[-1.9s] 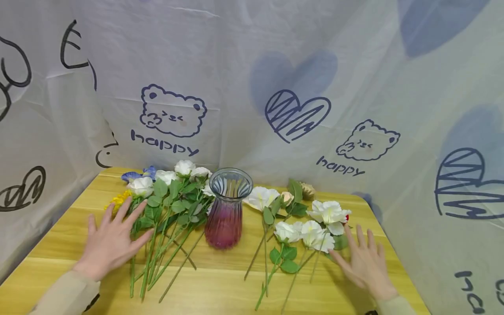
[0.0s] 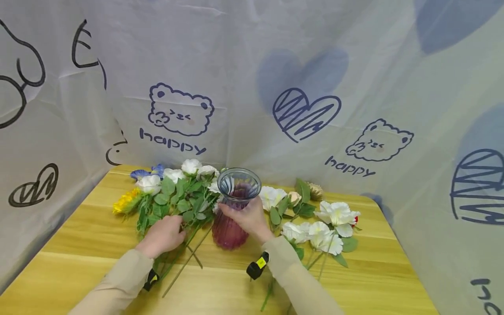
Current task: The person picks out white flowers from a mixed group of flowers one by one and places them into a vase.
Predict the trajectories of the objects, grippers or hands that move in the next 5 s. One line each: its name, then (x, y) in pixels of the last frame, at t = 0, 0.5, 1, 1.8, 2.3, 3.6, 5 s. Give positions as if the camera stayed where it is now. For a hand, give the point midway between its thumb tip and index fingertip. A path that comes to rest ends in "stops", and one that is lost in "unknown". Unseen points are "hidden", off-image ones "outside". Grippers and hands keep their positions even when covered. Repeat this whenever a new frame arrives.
purple ribbed glass vase: (233, 213) (247, 213) stops
white rose spray with two blooms and a bud: (208, 188) (213, 187) (213, 182) (214, 164) (218, 155) (235, 118) (272, 86)
left hand: (188, 230) (191, 233) (195, 230) (203, 215) (209, 203) (228, 169) (257, 143)
right hand: (227, 195) (240, 196) stops

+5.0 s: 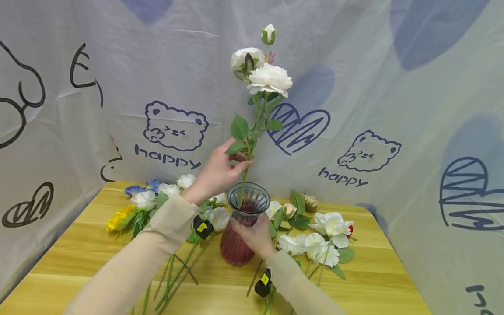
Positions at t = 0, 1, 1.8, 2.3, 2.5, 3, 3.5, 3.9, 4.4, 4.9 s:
white rose spray with two blooms and a bud: (263, 101) (268, 137) (268, 165) (267, 179) stops
left hand: (250, 154) (250, 182) (251, 189) (246, 191) (240, 189) (217, 191) (203, 218) (206, 238) (209, 250) (205, 254)

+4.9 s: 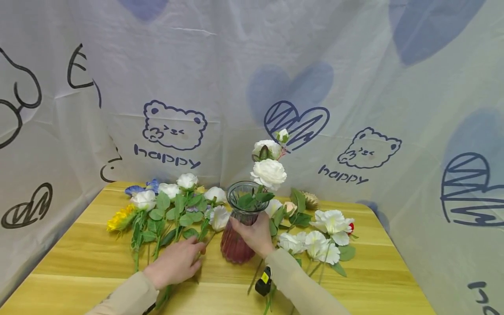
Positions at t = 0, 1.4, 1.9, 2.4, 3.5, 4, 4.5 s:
white iris with thin stem: (218, 220) (218, 218) (220, 215) (221, 214) (216, 192) (212, 174) (210, 150)
left hand: (206, 253) (205, 259) (213, 249) (217, 249) (210, 227) (209, 207) (211, 185)

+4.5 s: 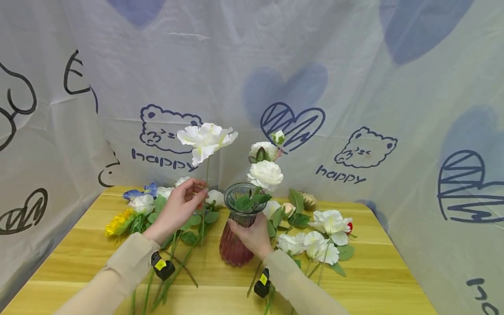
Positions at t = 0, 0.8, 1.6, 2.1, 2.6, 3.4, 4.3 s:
white iris with thin stem: (207, 152) (211, 88) (234, 117) (244, 151) (233, 175) stops
left hand: (209, 187) (217, 137) (236, 154) (241, 173) (229, 182) (203, 195) (178, 223)

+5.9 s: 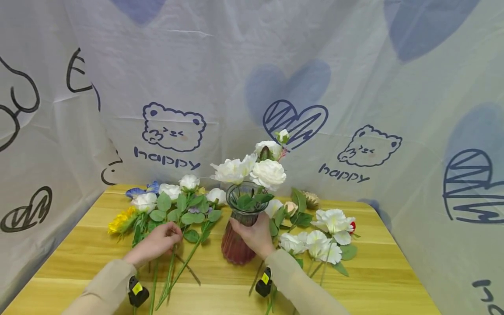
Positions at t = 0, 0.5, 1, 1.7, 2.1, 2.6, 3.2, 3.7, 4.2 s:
single white rose with leafy stem: (189, 186) (189, 185) (191, 186) (186, 175) (188, 163) (189, 141) (196, 110) (196, 59) (214, 61)
left hand: (184, 232) (186, 223) (189, 222) (188, 218) (188, 211) (191, 197) (201, 174) (210, 144) (221, 145)

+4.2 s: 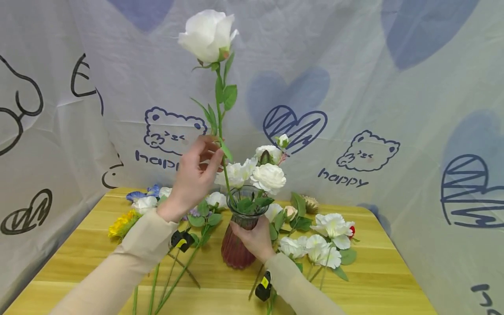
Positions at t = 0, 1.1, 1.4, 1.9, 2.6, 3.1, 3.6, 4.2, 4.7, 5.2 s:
single white rose with leafy stem: (217, 67) (237, 133) (229, 148) (223, 148) (226, 162) stops
left hand: (223, 149) (235, 183) (235, 188) (235, 186) (230, 190) (219, 197) (195, 209) (168, 226) (170, 244) (174, 251)

